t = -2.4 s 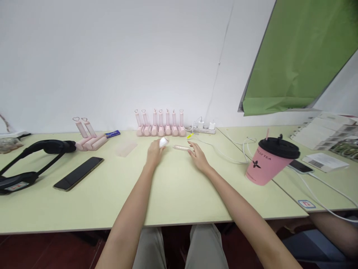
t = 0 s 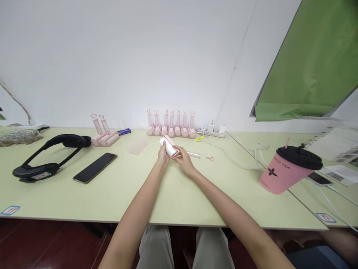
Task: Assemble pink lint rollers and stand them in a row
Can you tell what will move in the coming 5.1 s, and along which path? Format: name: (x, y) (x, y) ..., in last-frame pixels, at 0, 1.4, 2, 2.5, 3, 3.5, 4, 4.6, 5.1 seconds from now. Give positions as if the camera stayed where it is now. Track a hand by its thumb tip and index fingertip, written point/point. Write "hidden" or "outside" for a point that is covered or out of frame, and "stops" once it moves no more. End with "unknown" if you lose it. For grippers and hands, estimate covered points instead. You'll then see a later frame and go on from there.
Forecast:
white lint roll: (168, 148) (143, 148) (177, 156) stops
pink roller frame: (172, 144) (143, 145) stops
round pink end cap: hidden (142, 144) (185, 156) (188, 157) (188, 158) (189, 157) (194, 160) (199, 162) (199, 162)
round pink end cap: hidden hidden hidden (166, 156) (166, 156) (169, 150) stops
left hand: (164, 140)/(168, 141) (153, 143)/(145, 139) (177, 162)/(173, 149) (172, 162)/(172, 152) (172, 160)/(171, 151) (172, 162)/(171, 152) (172, 158)/(167, 148) (168, 151)/(166, 147) (169, 152)/(168, 149)

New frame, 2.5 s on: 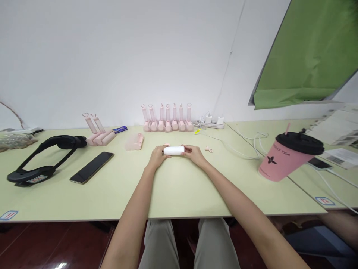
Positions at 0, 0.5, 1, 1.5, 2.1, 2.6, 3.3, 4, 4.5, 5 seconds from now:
round pink end cap: (185, 151) (186, 151) (187, 151) (192, 153) (195, 155) stops
round pink end cap: (163, 151) (163, 151) (166, 145) stops
left hand: (170, 156)/(169, 146) (170, 155)/(169, 146) (170, 156)/(169, 147) (169, 153)/(164, 143) (165, 146)/(163, 142) (166, 147)/(165, 144) (168, 148)/(167, 145) stops
right hand: (182, 154)/(181, 146) (181, 154)/(182, 148) (181, 156)/(185, 150) (190, 153)/(189, 147) (223, 132)/(206, 142) (225, 134)/(205, 143) (228, 173)/(215, 194) (211, 191)/(210, 215) (212, 192)/(216, 214) (226, 195)/(221, 214)

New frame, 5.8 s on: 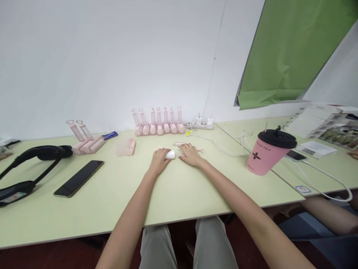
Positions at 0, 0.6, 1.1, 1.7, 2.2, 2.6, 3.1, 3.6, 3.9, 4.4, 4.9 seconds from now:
white lint roll: (169, 155) (173, 151) (174, 155) (174, 156) (179, 147) (187, 142) (183, 145) (184, 146) (184, 146) (182, 145) (173, 146)
round pink end cap: (181, 156) (186, 143) (175, 146) (174, 148) (186, 141) hidden hidden hidden hidden hidden hidden
round pink end cap: (160, 148) (160, 148) (160, 148) (160, 148) (161, 149) (170, 142) (173, 142) (182, 146) (180, 147) (178, 146) hidden
left hand: (171, 158)/(171, 151) (176, 154)/(169, 142) (177, 156)/(172, 145) (167, 153)/(172, 146) (163, 151)/(162, 147) (171, 142)/(168, 136) (169, 141)/(171, 138) (178, 144)/(177, 138) (178, 146)/(182, 139) (179, 148)/(179, 137) unknown
right hand: (179, 156)/(178, 148) (187, 144)/(187, 142) (178, 148)/(177, 145) (176, 154)/(176, 146) (185, 143)/(188, 142) (193, 141)/(191, 141) (191, 141)/(186, 142) (188, 142)/(184, 143) (189, 143)/(186, 143) (186, 144)/(183, 145) (183, 150)/(183, 149)

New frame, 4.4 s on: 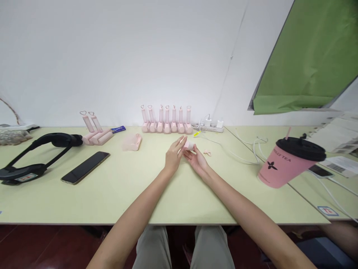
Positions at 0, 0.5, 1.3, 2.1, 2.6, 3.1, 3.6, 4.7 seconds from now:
white lint roll: (189, 146) (180, 146) (166, 146) stops
translucent roller handle: (186, 155) (186, 155) (190, 153) (182, 150) (187, 157) (190, 161) (191, 164) (193, 162)
pink heart-shaped handle cap: (208, 153) (208, 153) (208, 153) (193, 148) (194, 156) (196, 161) hidden (198, 162)
right hand: (193, 145)/(190, 146) (190, 151)/(189, 150) (190, 157)/(186, 147) (195, 151)/(191, 150) (193, 158)/(192, 157) (196, 161)/(196, 163) (196, 163)/(196, 163) (198, 161)/(198, 163)

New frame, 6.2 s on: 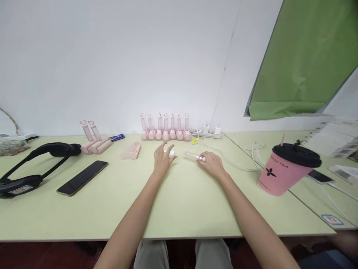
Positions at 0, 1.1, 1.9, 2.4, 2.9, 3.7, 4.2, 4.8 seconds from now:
white lint roll: (169, 153) (194, 153) (199, 148) (192, 151) (191, 157) (186, 156) (184, 157) (179, 157)
pink roller frame: (136, 150) (136, 150) (183, 155) (187, 162) (186, 165) (186, 164) (187, 167) (178, 173)
translucent roller handle: (194, 156) (206, 146) stops
pink heart-shaped handle cap: (204, 159) (216, 150) stops
round pink end cap: hidden (193, 151) (200, 144) (184, 154) (183, 161) (175, 158) hidden hidden
left hand: (176, 156)/(173, 146) (195, 168)/(189, 147) (173, 162)/(180, 159) (186, 168)/(190, 156) (186, 169)/(182, 150) (180, 163)/(179, 154) (190, 169)/(185, 145) (182, 158)/(180, 151)
right hand: (199, 160)/(200, 158) (197, 150)/(196, 146) (205, 146)/(202, 144) (188, 155)/(200, 143) (188, 161)/(193, 149) (193, 160)/(193, 147) (188, 157)/(185, 148) (184, 159)/(182, 161)

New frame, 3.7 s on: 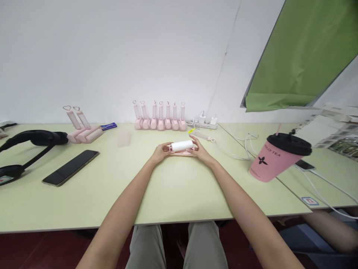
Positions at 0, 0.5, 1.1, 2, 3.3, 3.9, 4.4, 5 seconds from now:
white lint roll: (182, 146) (180, 146) (174, 147) (176, 154) (186, 150) (185, 152) (193, 148) (193, 147)
pink roller frame: (182, 153) (183, 156) (174, 162) (173, 157) (184, 158) (184, 160) (184, 154) (188, 154)
round pink end cap: (171, 147) hidden hidden hidden hidden hidden (181, 144) (182, 145)
left hand: (175, 153)/(174, 143) (185, 159)/(181, 135) (178, 147)/(175, 141) (174, 143)/(171, 146) (179, 158)/(179, 142) (179, 158)/(179, 147) (180, 154)/(179, 141) (184, 154)/(183, 141)
right hand: (188, 149)/(189, 136) (183, 147)/(181, 138) (179, 149)/(178, 151) (174, 160)/(172, 145) (187, 148)/(184, 144) (188, 150)/(183, 144) (194, 148)/(188, 140) (194, 144)/(189, 140)

